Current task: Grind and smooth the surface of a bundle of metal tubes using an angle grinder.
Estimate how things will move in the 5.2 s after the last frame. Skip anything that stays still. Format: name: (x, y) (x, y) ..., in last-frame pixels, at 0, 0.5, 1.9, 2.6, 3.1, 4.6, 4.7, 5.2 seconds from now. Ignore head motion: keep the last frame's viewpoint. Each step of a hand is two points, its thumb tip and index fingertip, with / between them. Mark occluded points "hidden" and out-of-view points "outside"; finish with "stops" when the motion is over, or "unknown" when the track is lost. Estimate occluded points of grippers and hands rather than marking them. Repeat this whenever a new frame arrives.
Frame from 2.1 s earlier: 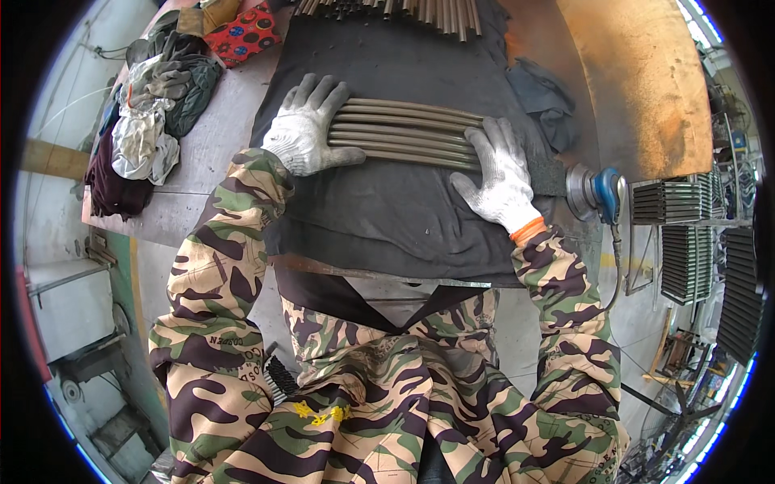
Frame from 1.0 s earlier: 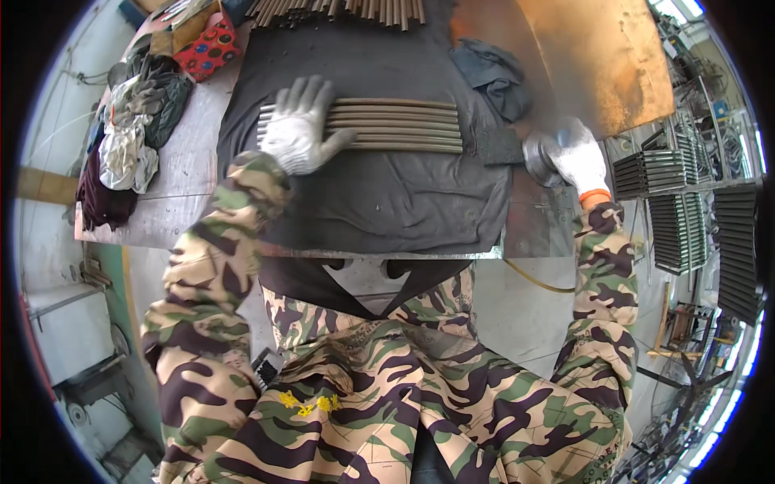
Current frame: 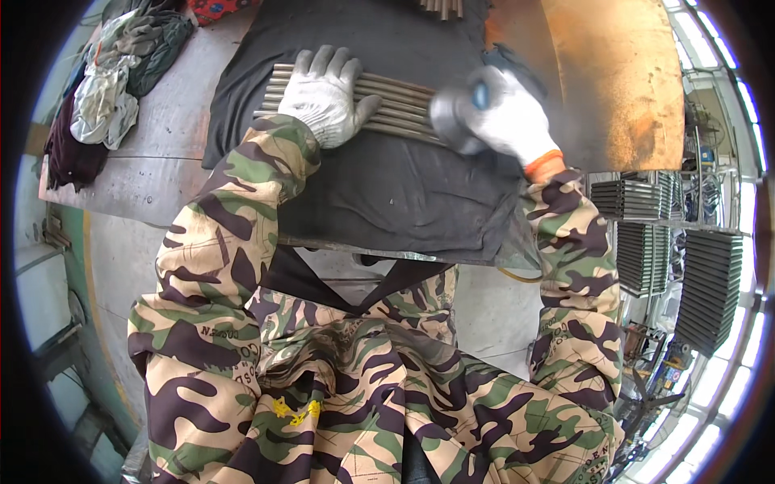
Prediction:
blue pneumatic disc sander: (466, 113) (479, 117) (503, 114) (557, 139) (457, 133) (567, 157) (563, 170) (563, 195)
left hand: (370, 105)/(359, 63) (371, 100)/(360, 61) (379, 109)/(369, 67) (374, 109)/(362, 70) (367, 109)/(352, 71) (521, 253)/(499, 204) (535, 255)/(519, 223) (526, 270)/(505, 259)
right hand: (463, 108)/(475, 88) (481, 106)/(492, 89) (510, 106)/(516, 84) (569, 130)/(572, 115) (461, 115)/(470, 103) (612, 162)/(592, 122) (606, 169)/(586, 131) (592, 205)/(576, 176)

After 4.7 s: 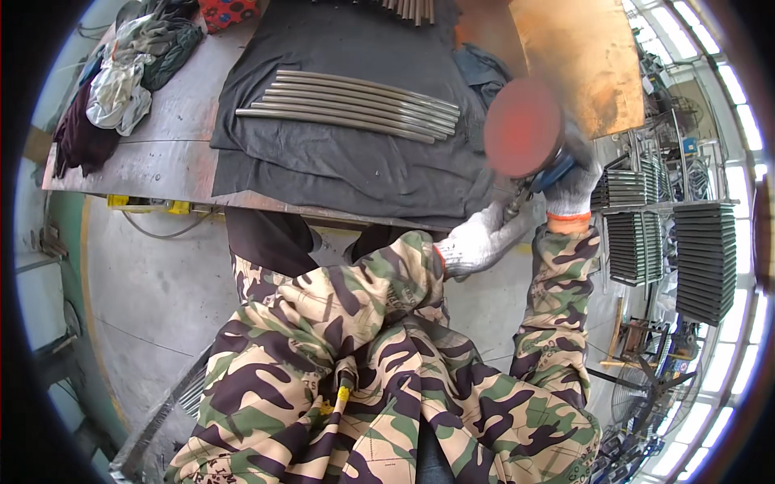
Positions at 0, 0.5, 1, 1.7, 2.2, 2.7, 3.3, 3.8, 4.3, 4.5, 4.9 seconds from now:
bundle of metal tubes: (354, 102) (354, 102) (354, 102) (354, 102) (354, 115) (352, 112) (351, 103) (358, 117) (355, 116) (359, 128) (362, 116)
blue pneumatic disc sander: (534, 138) (538, 162) (524, 162) (503, 157) (499, 123) (449, 123) (425, 110) (431, 111) (438, 114) (439, 127) (424, 108)
left hand: (519, 224)/(503, 201) (513, 242)/(493, 237) (490, 186)/(510, 150) (433, 173)/(446, 145) (302, 99)/(290, 59) (332, 98)/(327, 63) (334, 91)/(328, 63) (335, 106)/(334, 75) (341, 99)/(334, 63) (343, 110)/(336, 73) (342, 96)/(334, 67)
right hand: (576, 136)/(554, 106) (569, 172)/(551, 149) (555, 164)/(539, 133) (514, 155)/(517, 125) (503, 122)/(512, 98) (458, 121)/(466, 96) (426, 109)/(434, 88) (430, 101)/(442, 86) (441, 105)/(451, 90) (444, 112)/(453, 96) (423, 99)/(433, 83)

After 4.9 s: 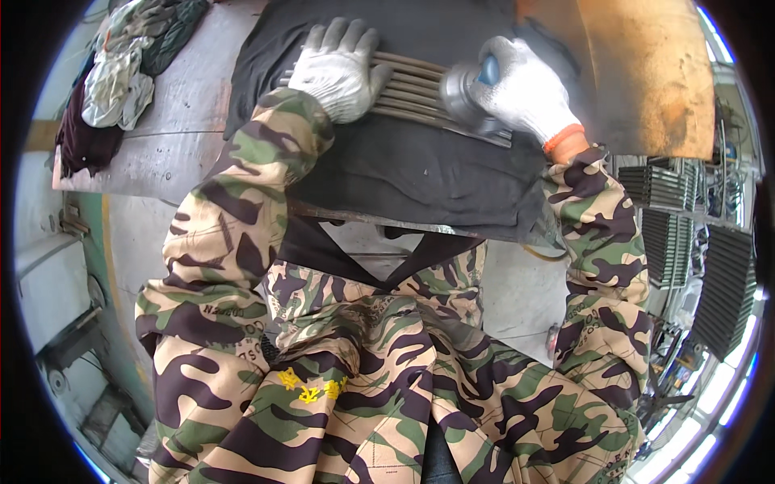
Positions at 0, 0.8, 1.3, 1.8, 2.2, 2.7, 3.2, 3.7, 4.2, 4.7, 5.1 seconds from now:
bundle of metal tubes: (400, 88) (418, 93) (397, 96) (397, 101) (402, 97) (399, 94) (407, 93) (403, 98) (376, 94) stops
blue pneumatic disc sander: (476, 88) (465, 86) (450, 102) (438, 101) (442, 90) (446, 96) (467, 94) (469, 90) (486, 68) (475, 76) (481, 77)
left hand: (378, 69)/(368, 34) (383, 83)/(376, 41) (358, 73)/(348, 36) (360, 80)/(353, 43) (367, 67)/(357, 32) (362, 73)/(348, 35) (367, 50)/(350, 16) (364, 63)/(351, 28) (503, 147)/(504, 146) (506, 144)/(515, 146) (507, 149)/(516, 153)
right hand: (475, 78)/(486, 59) (458, 79)/(466, 55) (448, 92)/(456, 66) (441, 83)/(451, 60) (440, 80)/(451, 59) (441, 81)/(455, 61) (467, 83)/(479, 62) (476, 79)/(487, 54) (494, 49)/(503, 36) (486, 54)/(494, 47) (495, 64)/(493, 54)

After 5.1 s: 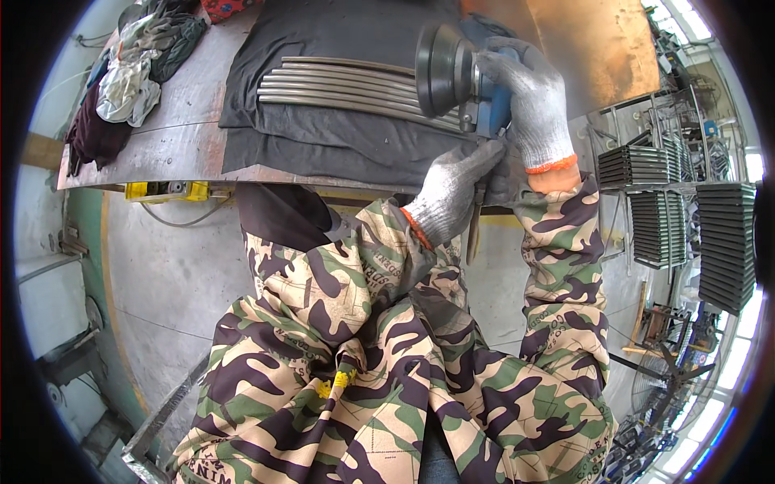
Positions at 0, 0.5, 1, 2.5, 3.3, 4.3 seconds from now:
bundle of metal tubes: (360, 87) (360, 87) (360, 87) (360, 87) (360, 87) (336, 105)
blue pneumatic disc sander: (464, 75) (465, 74) (471, 73) (545, 122) (521, 114) (540, 124)
left hand: (490, 146)/(500, 149) (489, 144)/(497, 145) (489, 150)/(491, 153) (513, 222)/(495, 207) (500, 219)/(483, 208) (452, 100)/(439, 69)
right hand: (477, 62)/(476, 51) (483, 68)/(477, 52) (503, 63)/(493, 49) (589, 123)/(565, 112) (566, 113)/(540, 91) (556, 119)/(555, 103)

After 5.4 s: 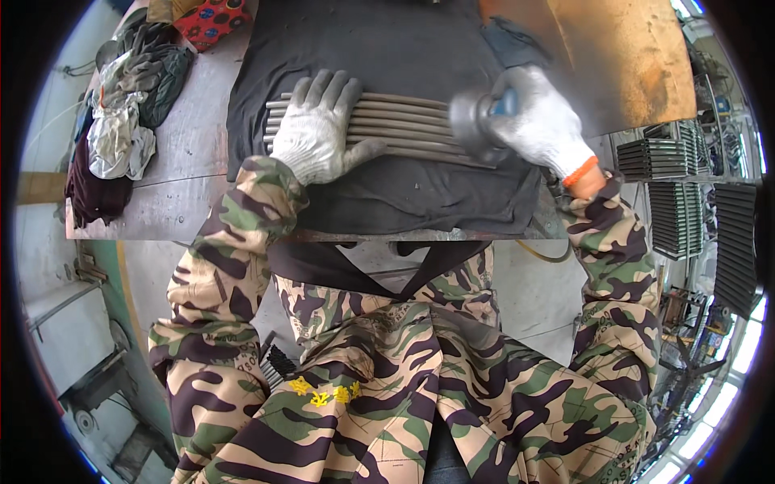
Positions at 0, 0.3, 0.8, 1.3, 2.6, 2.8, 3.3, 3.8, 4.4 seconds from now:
bundle of metal tubes: (381, 125) (389, 123) (387, 119) (386, 120) (379, 133) (384, 125) (375, 133) (380, 130) (368, 105)
blue pneumatic disc sander: (488, 119) (479, 119) (471, 114) (455, 122) (428, 113) (435, 111) (424, 100) (560, 120) (584, 168)
left hand: (385, 140)/(363, 79) (387, 124)/(370, 76) (381, 110)/(369, 77) (354, 109)/(341, 68) (360, 103)/(346, 68) (363, 95)/(347, 62) (354, 102)/(338, 66) (395, 165)/(393, 87) (374, 128)/(371, 69)
right hand: (500, 112)/(506, 95) (481, 105)/(488, 90) (475, 104)/(481, 91) (458, 105)/(466, 89) (429, 104)/(433, 84) (435, 103)/(438, 83) (427, 86)/(431, 66) (579, 118)/(577, 93) (610, 167)/(595, 137)

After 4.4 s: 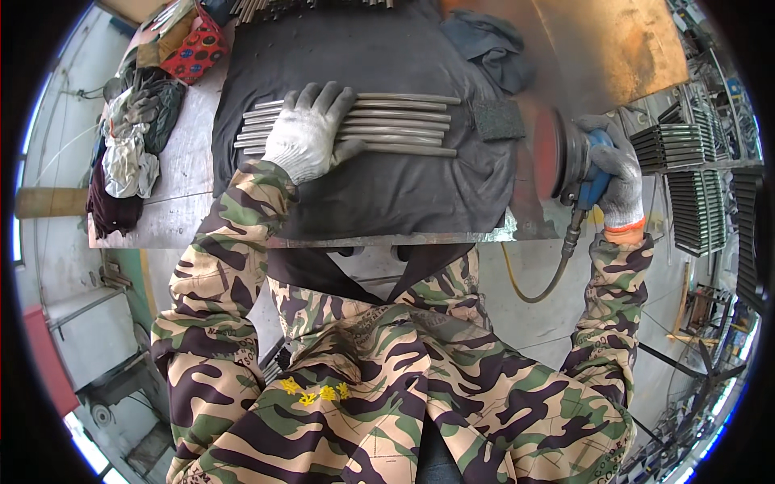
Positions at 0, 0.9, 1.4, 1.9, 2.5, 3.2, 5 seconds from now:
bundle of metal tubes: (348, 123) (347, 104) (353, 87) (334, 74) stops
blue pneumatic disc sander: (574, 157) (552, 146) (564, 158) (546, 136) (555, 137) (598, 154) (549, 131)
left hand: (357, 144)/(348, 89) (388, 215)/(389, 166) (378, 76)/(366, 47) (495, 216)/(488, 176) (539, 239)/(536, 244) (544, 243)/(532, 232) (506, 237)/(498, 219)
right hand: (601, 151)/(582, 121) (593, 136)/(560, 115) (586, 148)/(564, 132) (591, 129)/(556, 105) (606, 144)/(570, 116) (583, 186)/(573, 169) (585, 138)/(564, 118)

